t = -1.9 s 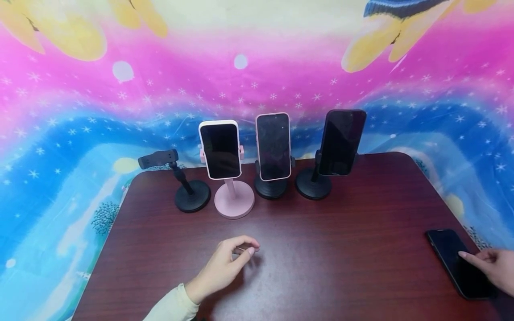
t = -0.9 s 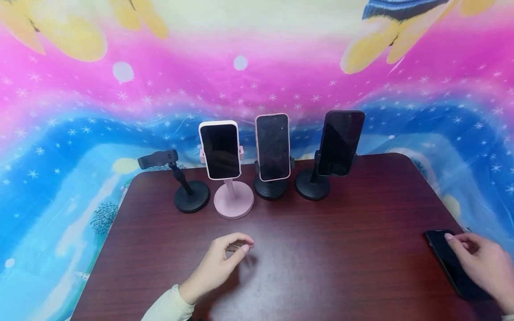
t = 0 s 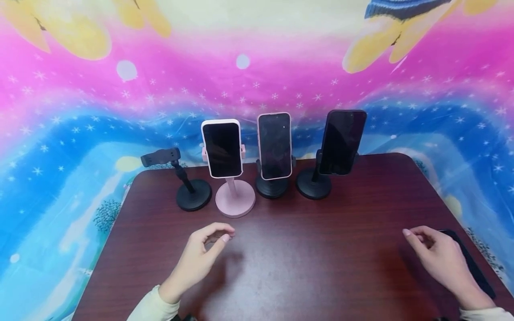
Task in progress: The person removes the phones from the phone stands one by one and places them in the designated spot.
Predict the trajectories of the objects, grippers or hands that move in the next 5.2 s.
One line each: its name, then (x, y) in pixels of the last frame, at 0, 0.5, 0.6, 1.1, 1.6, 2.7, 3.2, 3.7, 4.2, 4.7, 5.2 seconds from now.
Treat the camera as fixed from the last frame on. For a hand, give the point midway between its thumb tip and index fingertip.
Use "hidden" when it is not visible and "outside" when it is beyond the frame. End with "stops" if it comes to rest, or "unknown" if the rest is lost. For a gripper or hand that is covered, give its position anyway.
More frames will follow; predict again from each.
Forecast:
phone in a white case: (222, 149) (222, 149) (222, 149) (222, 149) (222, 149) (222, 149) (222, 149) (222, 148) (222, 150) (222, 155) (224, 165)
pink phone stand: (232, 185) (232, 185) (232, 185) (232, 185) (232, 185) (232, 185) (232, 185) (231, 183) (230, 185) (230, 190) (233, 200)
left hand: (233, 234) (218, 225) (216, 223) (207, 215) (201, 199) (205, 154) (208, 147) (211, 148) (210, 150) (211, 156) (212, 167)
right hand: (409, 233) (378, 223) (373, 222) (355, 216) (330, 213) (286, 211) (279, 209) (274, 210) (275, 211) (276, 213) (276, 215)

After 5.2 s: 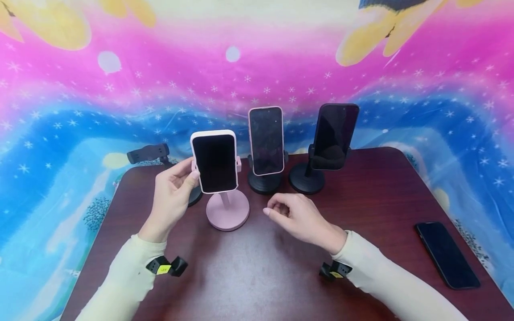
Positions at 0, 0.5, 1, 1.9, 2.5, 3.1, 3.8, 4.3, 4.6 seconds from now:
phone in a white case: (215, 162) (221, 172) (231, 181) (249, 189) (255, 192) stops
pink phone stand: (225, 198) (229, 209) (237, 217) (250, 223) (255, 225) stops
left hand: (203, 164) (206, 176) (215, 184) (232, 192) (237, 196) stops
right hand: (269, 212) (268, 214) (274, 218) (286, 214) (291, 212) (285, 196) (268, 192) (261, 180) (260, 180)

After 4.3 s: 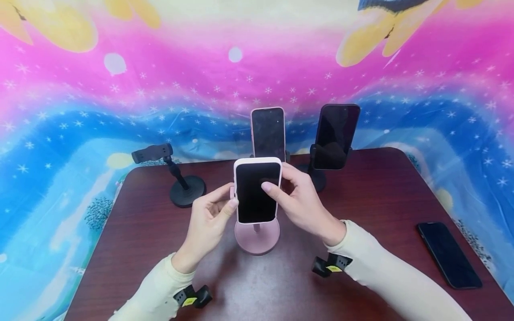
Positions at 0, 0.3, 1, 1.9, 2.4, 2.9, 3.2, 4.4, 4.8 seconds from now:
phone in a white case: (258, 191) (258, 191) (260, 194) (260, 196) (271, 188) (276, 186) (277, 186) (297, 179) (309, 178)
right hand: (263, 179) (262, 179) (264, 181) (264, 186) (274, 177) (280, 173) (281, 172) (303, 162) (316, 161)

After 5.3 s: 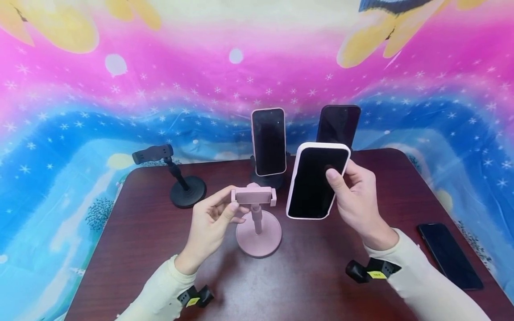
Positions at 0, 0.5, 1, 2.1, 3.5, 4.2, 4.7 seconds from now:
phone in a white case: (316, 181) (322, 186) (328, 192) (350, 204) (370, 218) (374, 224) (381, 227)
pink phone stand: (258, 219) (257, 220) (257, 220) (256, 218) (237, 205) (232, 198) (227, 193)
left hand: (243, 197) (243, 197) (243, 197) (238, 193) (213, 176) (207, 168) (200, 163)
right hand: (324, 165) (330, 170) (336, 176) (359, 189) (378, 204) (380, 210) (388, 212)

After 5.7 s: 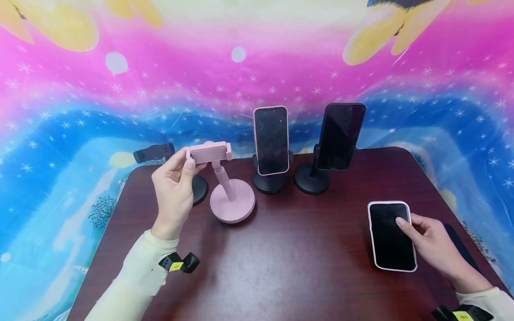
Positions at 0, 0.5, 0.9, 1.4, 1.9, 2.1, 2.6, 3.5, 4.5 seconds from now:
phone in a white case: (392, 236) (394, 241) (396, 245) (397, 248) (397, 247) (397, 247) (398, 248) (405, 250) (423, 258)
pink phone stand: (224, 181) (223, 180) (222, 176) (224, 173) stops
left hand: (199, 150) (198, 147) (199, 143) (202, 140) (202, 139) (203, 139) (202, 137) (198, 142) (198, 142)
right hand: (398, 221) (399, 226) (400, 229) (402, 232) (402, 232) (402, 232) (403, 233) (409, 235) (426, 248)

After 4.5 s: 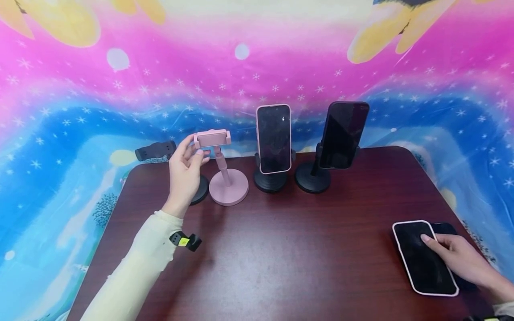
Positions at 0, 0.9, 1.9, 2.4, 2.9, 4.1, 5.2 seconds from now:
left hand: (200, 140) (199, 140) (200, 140) (200, 141) (200, 141) (197, 151) (200, 169)
right hand: (427, 247) (430, 244) (436, 241) (436, 241) (433, 242) (436, 231) (401, 220)

